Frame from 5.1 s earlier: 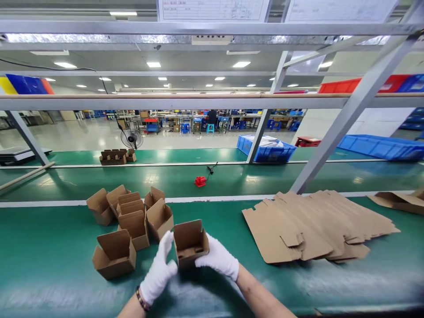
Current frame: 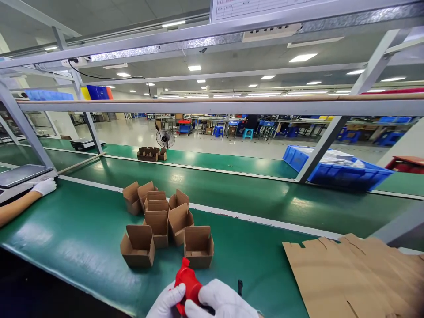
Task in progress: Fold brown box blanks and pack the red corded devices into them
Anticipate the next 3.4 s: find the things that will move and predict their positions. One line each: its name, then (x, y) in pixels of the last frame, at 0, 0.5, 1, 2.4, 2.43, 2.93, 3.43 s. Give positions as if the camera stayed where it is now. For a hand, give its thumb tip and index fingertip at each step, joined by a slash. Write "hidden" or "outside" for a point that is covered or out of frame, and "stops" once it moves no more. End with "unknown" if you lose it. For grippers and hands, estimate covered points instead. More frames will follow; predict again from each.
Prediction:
brown cardboard box: (199, 246) (192, 244) (209, 255) (208, 259) stops
red device with black cord: (188, 284) (202, 246) (200, 270) (199, 270) (199, 269) (200, 276) (204, 275)
left hand: (185, 282)/(191, 287) (189, 262)/(180, 243) (212, 278)/(204, 259) (200, 300)/(196, 299) (201, 304)/(199, 305) (193, 277)/(191, 295) (196, 297)/(192, 301)
right hand: (191, 306)/(194, 309) (212, 260)/(204, 241) (211, 278)/(200, 261) (208, 292)/(205, 289) (207, 291)/(203, 289) (207, 309)/outside (204, 304)/(190, 303)

